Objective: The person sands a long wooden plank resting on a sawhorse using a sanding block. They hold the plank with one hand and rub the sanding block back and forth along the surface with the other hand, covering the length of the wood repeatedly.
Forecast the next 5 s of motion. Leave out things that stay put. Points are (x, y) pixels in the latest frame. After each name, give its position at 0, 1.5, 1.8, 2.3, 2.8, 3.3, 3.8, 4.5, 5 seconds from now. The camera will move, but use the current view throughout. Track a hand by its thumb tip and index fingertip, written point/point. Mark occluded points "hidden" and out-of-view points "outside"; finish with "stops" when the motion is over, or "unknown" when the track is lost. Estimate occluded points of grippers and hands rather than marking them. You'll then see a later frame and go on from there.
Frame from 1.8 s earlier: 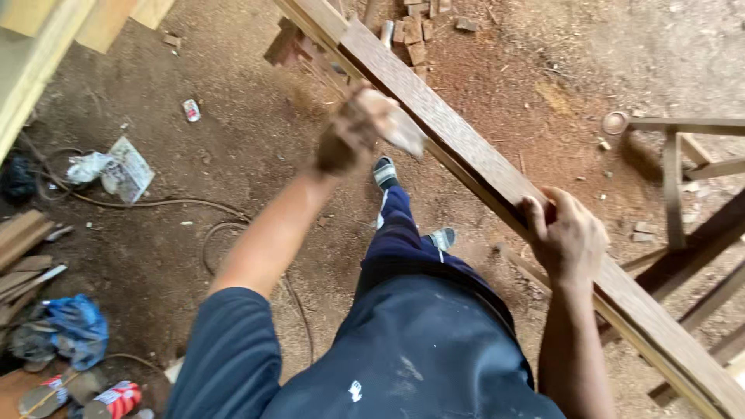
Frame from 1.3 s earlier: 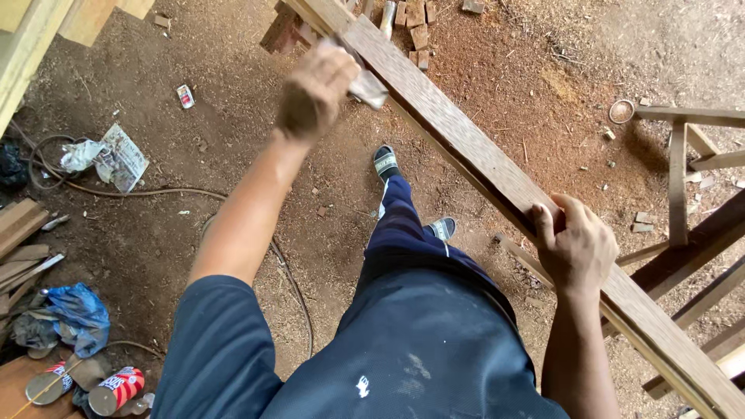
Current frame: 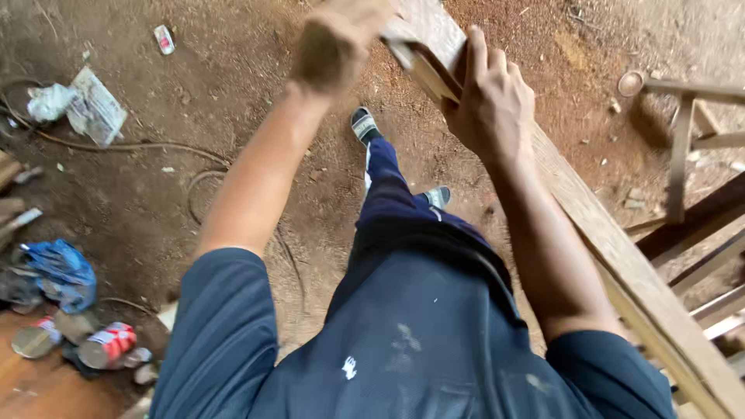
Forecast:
long wooden plank: (559, 192) (566, 200) (572, 204) (568, 201) (574, 196) (572, 197) (571, 195) (597, 243) (606, 283)
folded gray sandpaper sanding block: (393, 29) (436, 93) (493, 159) (493, 162) (518, 172) (566, 217) (491, 87) (591, 195) (641, 268)
left hand: (383, 25)/(391, 24) (437, 80)/(442, 78) (482, 140)/(488, 147) (484, 136)/(487, 131) (516, 164)/(509, 157) (545, 192)/(548, 185) (481, 125)/(498, 118) (534, 235)/(577, 218) (560, 221)/(617, 206)
right hand: (448, 98)/(484, 25) (513, 183)/(562, 148) (511, 204)/(577, 151) (552, 230)/(605, 187) (556, 225)/(611, 185) (562, 220)/(614, 186) (557, 224)/(604, 197) (585, 214)/(667, 176) (583, 260)/(632, 241)

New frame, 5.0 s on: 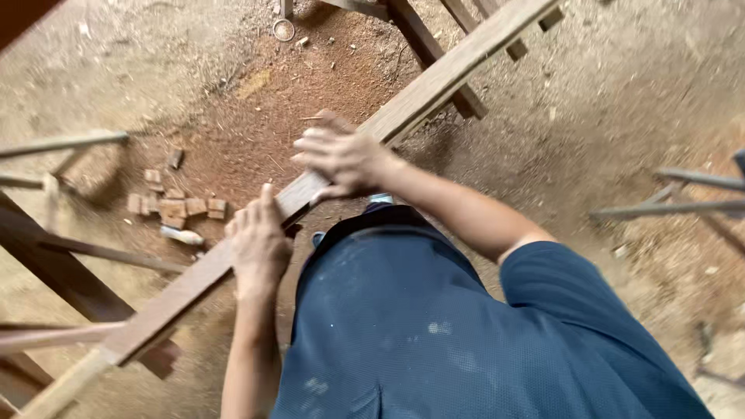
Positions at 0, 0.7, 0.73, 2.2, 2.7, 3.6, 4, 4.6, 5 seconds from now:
long wooden plank: (343, 163) (309, 176) (308, 174) (289, 198) (298, 189) (312, 168) (306, 175) (291, 203) (294, 206)
folded gray sandpaper sanding block: (317, 145) (312, 139) (313, 140) hidden (367, 122) (379, 96) (435, 59) (404, 91) (410, 71)
left hand: (287, 223)/(259, 188) (294, 228)/(262, 217) (294, 229)/(262, 218) (294, 250)/(241, 201) (292, 249)/(241, 199) (349, 198)/(292, 141) (348, 190)/(296, 135) (351, 190)/(306, 140) (351, 192)/(305, 142)
right hand: (313, 206)/(296, 154) (301, 141)/(310, 140) (303, 140)/(312, 139) (346, 90)/(362, 63) (366, 102)/(391, 95) (382, 106)/(372, 105) (434, 76)/(417, 78) (409, 122)/(403, 114) (429, 72)/(410, 69)

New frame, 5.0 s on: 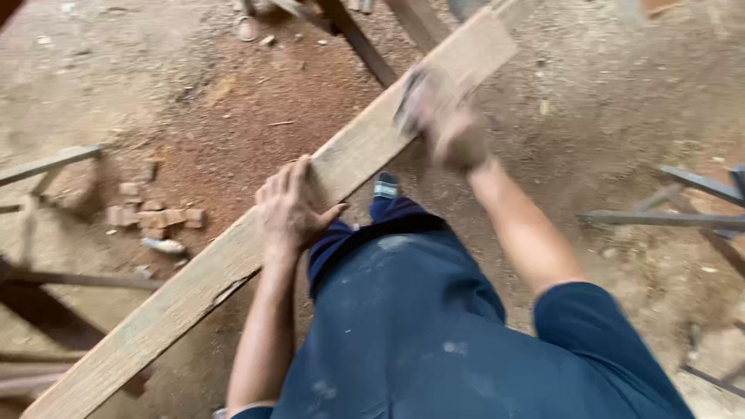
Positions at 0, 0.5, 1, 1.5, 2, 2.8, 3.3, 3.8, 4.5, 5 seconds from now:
long wooden plank: (279, 221) (267, 219) (261, 227) (256, 219) (257, 219) (299, 180) (305, 183) (309, 177) stops
folded gray sandpaper sanding block: (414, 99) (392, 95) (417, 68) (489, 31) (473, 49) (432, 55) (424, 70) (364, 103) (323, 145) (321, 155)
left hand: (341, 211)/(296, 156) (391, 162)/(346, 91) (395, 160)/(351, 97) (392, 156)/(347, 80) (422, 140)/(380, 64) (449, 77)/(441, 44) (443, 80)/(435, 60) (375, 112)/(359, 101) (366, 126)/(350, 117) (347, 146)/(323, 139)
right hand: (435, 104)/(415, 95) (429, 76)/(411, 80) (418, 87)/(409, 79) (445, 104)/(433, 87) (450, 106)/(443, 84) outside outside outside outside outside

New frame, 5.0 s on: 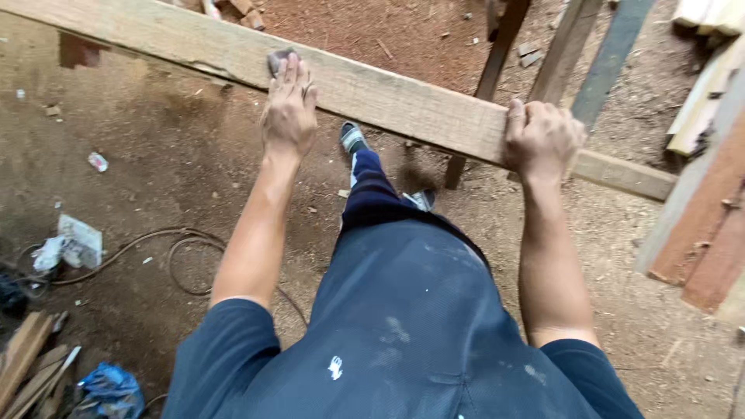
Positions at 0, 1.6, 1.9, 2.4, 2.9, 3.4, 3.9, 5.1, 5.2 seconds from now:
long wooden plank: (268, 63) (247, 85) (256, 90) (243, 93) (250, 108) (243, 98) (265, 95) (178, 83) (181, 80)
folded gray sandpaper sanding block: (283, 63) (21, 31) (223, 83) (141, 46) (119, 50) outside outside (41, 41) outside
left hand: (308, 83)/(299, 57) (55, 40)/(75, 30) (191, 93)/(196, 65) (122, 68)/(144, 73) (102, 69)/(108, 43) (10, 23)/(34, 40) outside (36, 60)/(46, 36) outside
right hand: (515, 98)/(520, 117) (328, 96)/(366, 48) (292, 70)/(312, 58) (289, 80)/(307, 75) (283, 86)/(307, 79) (280, 77)/(303, 80) (300, 48)/(331, 32) (154, 66)/(176, 45) (156, 65)/(179, 45)

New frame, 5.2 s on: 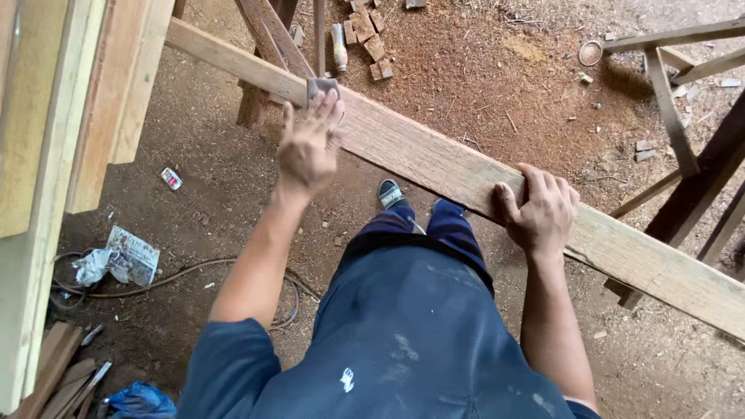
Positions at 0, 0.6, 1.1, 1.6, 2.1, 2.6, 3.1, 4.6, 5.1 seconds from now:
long wooden plank: (588, 236) (592, 239) (603, 251) (602, 257) (588, 237) (595, 241) (580, 219) (569, 201) (579, 201)
folded gray sandpaper sanding block: (322, 93) (493, 187) (489, 190) (491, 178) (466, 158) (527, 185) (586, 211) (454, 154) (484, 152)
left hand: (361, 136)/(370, 110) (444, 199)/(459, 170) (453, 207)/(467, 178) (484, 212)/(498, 177) (396, 122)/(381, 94) (473, 121)/(457, 98) (472, 133)/(473, 111) (421, 172)/(469, 101) (420, 181)/(477, 132)
right hand: (499, 184)/(522, 167) (514, 181)/(525, 167) (528, 191)/(528, 176) (537, 191)/(544, 172) (404, 184)/(452, 130) (590, 211)/(664, 212) (539, 208)/(606, 199) (444, 186)/(450, 159) (462, 189)/(459, 165)

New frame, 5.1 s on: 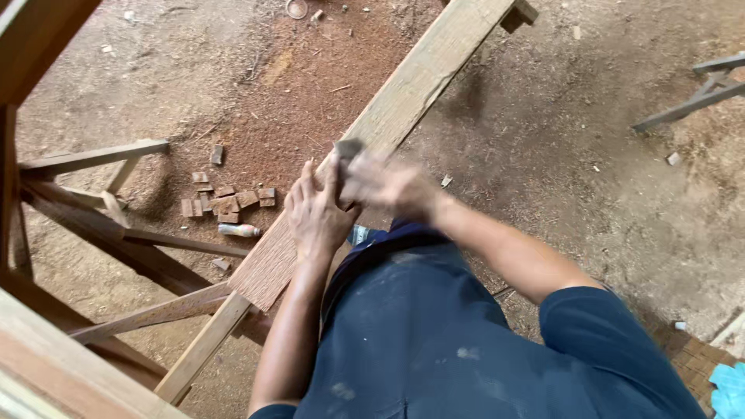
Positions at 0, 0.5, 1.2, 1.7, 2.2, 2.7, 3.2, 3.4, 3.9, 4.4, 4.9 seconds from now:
long wooden plank: (421, 72) (443, 55) (429, 84) (417, 89) (410, 93) (402, 87) (425, 95) (439, 80) (388, 80) (371, 94) (363, 103)
folded gray sandpaper sanding block: (348, 161) (400, 107) outside outside outside outside outside outside outside (387, 74) (371, 84)
left hand: (367, 208)/(335, 155) (364, 212)/(327, 157) (400, 159)/(364, 111) (401, 164)/(362, 109) (399, 161)/(357, 108) (274, 214)/(215, 223) (245, 237)/(218, 231) (269, 215)/(228, 205) (304, 218)/(253, 192) (303, 211)/(252, 185) (300, 212)/(248, 184)
right hand: (376, 185)/(354, 185) (400, 121)/(391, 115) outside outside outside outside (542, 30)/outside outside (519, 4)/outside (404, 63)/(400, 68) (395, 64)/(393, 77)

